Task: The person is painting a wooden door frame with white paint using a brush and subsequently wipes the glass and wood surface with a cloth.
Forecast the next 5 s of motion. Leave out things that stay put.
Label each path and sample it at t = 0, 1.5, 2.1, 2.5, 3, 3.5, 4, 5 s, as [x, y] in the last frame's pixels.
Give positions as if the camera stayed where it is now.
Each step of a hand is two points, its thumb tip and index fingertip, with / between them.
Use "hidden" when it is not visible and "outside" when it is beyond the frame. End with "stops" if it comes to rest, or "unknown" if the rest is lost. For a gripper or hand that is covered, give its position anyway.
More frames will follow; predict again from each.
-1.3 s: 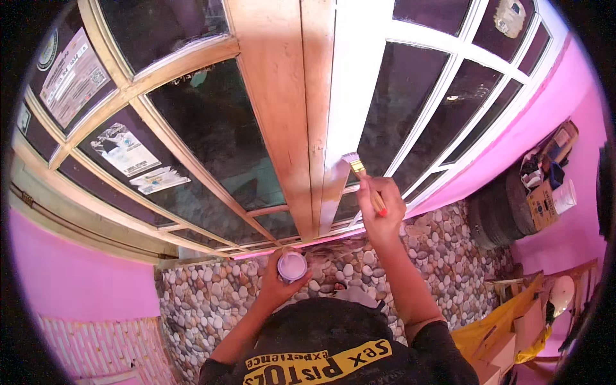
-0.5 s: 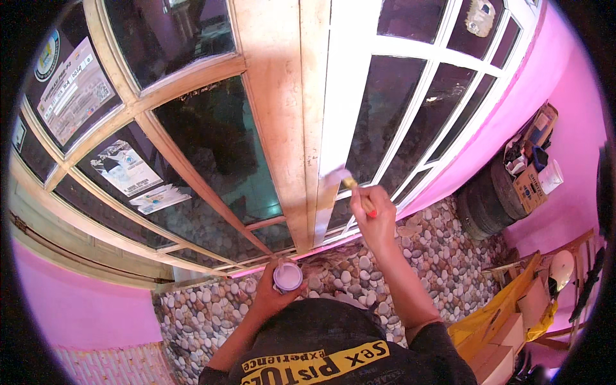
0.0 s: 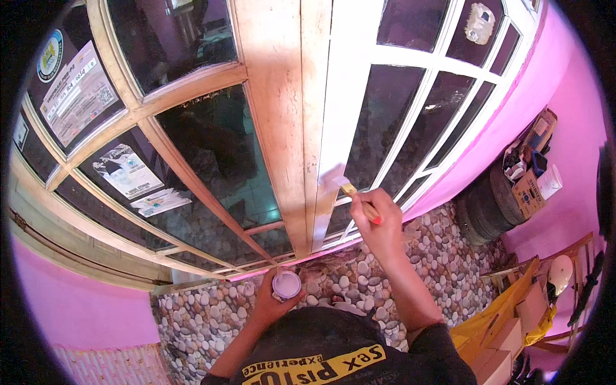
wooden paintbrush with red tip: [355, 196] [324, 267] [316, 265] [330, 257] [343, 251] [346, 217] [337, 215] [338, 215]
small paint can with stir stick: [286, 285] [294, 270] [292, 267] [293, 261] [305, 244] [296, 248] [283, 268] [282, 280]
left hand: [304, 294]/[286, 269] [309, 281]/[291, 252] [307, 278]/[290, 251] [311, 270]/[293, 245] [321, 255]/[303, 230] [312, 255]/[293, 234] [299, 275]/[279, 253] [297, 289]/[279, 265]
right hand: [359, 196]/[365, 198] [326, 267]/[332, 259] [315, 270]/[323, 262] [338, 254]/[343, 255] [357, 251]/[355, 253] [354, 219]/[354, 221] [339, 215]/[343, 217] [341, 213]/[346, 216]

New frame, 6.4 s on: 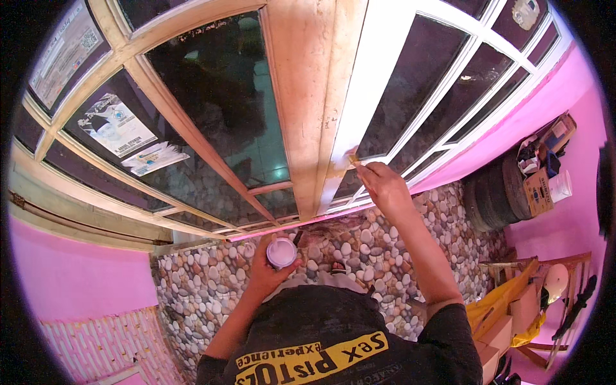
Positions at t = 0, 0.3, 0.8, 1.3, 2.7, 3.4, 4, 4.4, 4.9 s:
wooden paintbrush with red tip: [359, 167] [358, 183] [361, 181] [372, 188] [359, 190] [350, 193] [350, 184] [349, 190] [353, 181]
right hand: [366, 180]/[361, 169] [365, 192]/[359, 182] [372, 187]/[364, 178] [373, 190]/[372, 185] [360, 189]/[362, 186] [349, 194]/[354, 188] [350, 185]/[354, 180] [349, 190]/[354, 186] [350, 183]/[354, 179]

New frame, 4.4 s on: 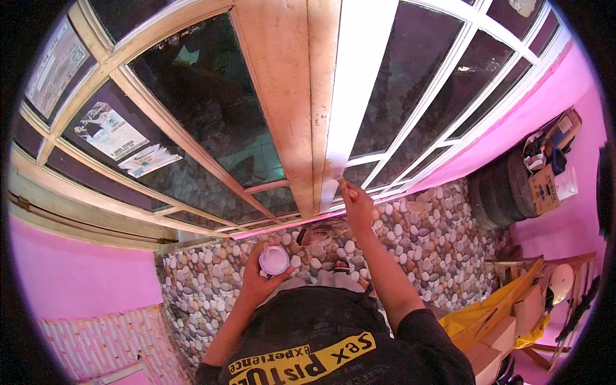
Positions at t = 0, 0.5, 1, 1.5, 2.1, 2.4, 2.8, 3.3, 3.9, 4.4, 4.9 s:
wooden paintbrush with red tip: [346, 188] [349, 179] [342, 201] [341, 185] [339, 189] [340, 171] [343, 172] [334, 188] [335, 187] stops
right hand: [347, 188]/[351, 183] [346, 181]/[351, 177] [344, 203]/[343, 194] [346, 194]/[341, 181] [343, 196]/[344, 187] [341, 181]/[342, 171] [345, 183]/[342, 170] [335, 196]/[332, 189] [338, 199]/[335, 189] [344, 187]/[343, 185] [342, 187]/[341, 186]

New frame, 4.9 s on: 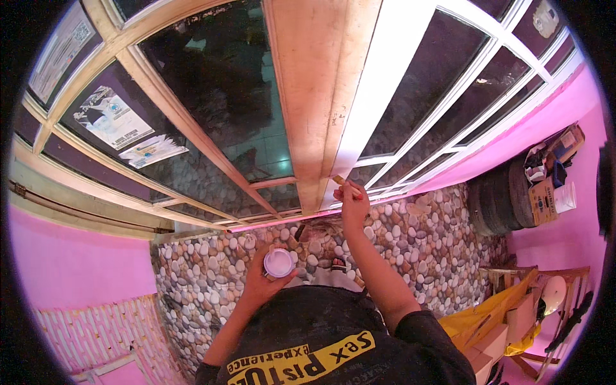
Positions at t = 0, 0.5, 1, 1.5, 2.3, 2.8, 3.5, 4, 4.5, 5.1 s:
wooden paintbrush with red tip: [346, 185] [357, 184] [357, 183] [360, 186] [334, 248] [323, 244] [367, 258] [377, 247] [362, 250] [350, 238]
small paint can with stir stick: [278, 263] [280, 263] [280, 262] [282, 261] [295, 241] [302, 242] [328, 261] [334, 250] [328, 245] [325, 237]
left hand: [298, 275]/[279, 248] [296, 274]/[278, 248] [298, 273]/[282, 247] [300, 272]/[283, 244] [310, 255]/[296, 225] [316, 255]/[303, 224] [343, 268]/[328, 243] [350, 258]/[333, 233] [339, 256]/[327, 229] [334, 243]/[324, 226]
right hand: [349, 187]/[348, 185] [360, 185]/[359, 185] [361, 184]/[360, 184] [366, 188]/[365, 187] [341, 245]/[344, 242] [322, 245]/[328, 241] [366, 261]/[370, 253] [384, 246]/[385, 244] [374, 247]/[372, 247] [356, 241]/[357, 237]

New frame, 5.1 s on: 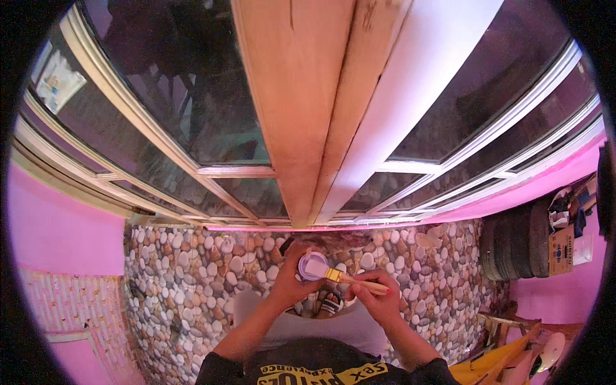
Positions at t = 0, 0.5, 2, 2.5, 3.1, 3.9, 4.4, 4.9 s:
wooden paintbrush with red tip: [347, 279] [348, 259] [356, 210] [354, 218] [380, 223] [368, 220] [364, 233] [332, 258]
small paint can with stir stick: [312, 268] [316, 244] [304, 259] [300, 264] [300, 267] [302, 268] [302, 263] [314, 249]
left hand: [323, 279]/[312, 252] [327, 255]/[315, 232] [313, 269]/[303, 249] [311, 274]/[301, 255] [311, 277]/[302, 258] [312, 277]/[303, 259] [312, 273]/[303, 254] [323, 259]/[313, 237]
right hand: [356, 285]/[358, 279] [354, 264]/[357, 261] [357, 208]/[362, 210] [355, 213]/[358, 218] [388, 221]/[391, 225] [369, 216]/[375, 219] [369, 231]/[373, 233] [332, 258]/[337, 255]

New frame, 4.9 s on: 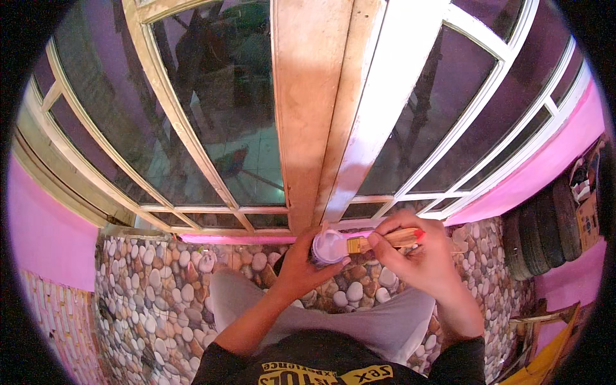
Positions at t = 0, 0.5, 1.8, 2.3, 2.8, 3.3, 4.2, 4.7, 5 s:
wooden paintbrush with red tip: [375, 243] [378, 235] [443, 141] [440, 140] [457, 127] [471, 109] [438, 151] [426, 151] [416, 133]
small paint can with stir stick: [329, 247] [332, 247] [336, 228] [310, 257] [307, 268] [310, 270] [308, 274] [303, 278] [303, 280]
left hand: [344, 264]/[325, 229] [347, 262]/[329, 227] [358, 241]/[335, 209] [330, 272]/[307, 243] [328, 283]/[302, 253] [329, 283]/[305, 254] [328, 288]/[304, 260] [322, 291]/[300, 265] [322, 296]/[300, 266]
right hand: [374, 241]/[383, 236] [378, 231]/[387, 231] [466, 133]/[460, 149] [452, 125]/[451, 143] [464, 108]/[463, 131] [482, 87]/[478, 115] [445, 134]/[446, 156] [427, 134]/[432, 152] [407, 121]/[414, 135]

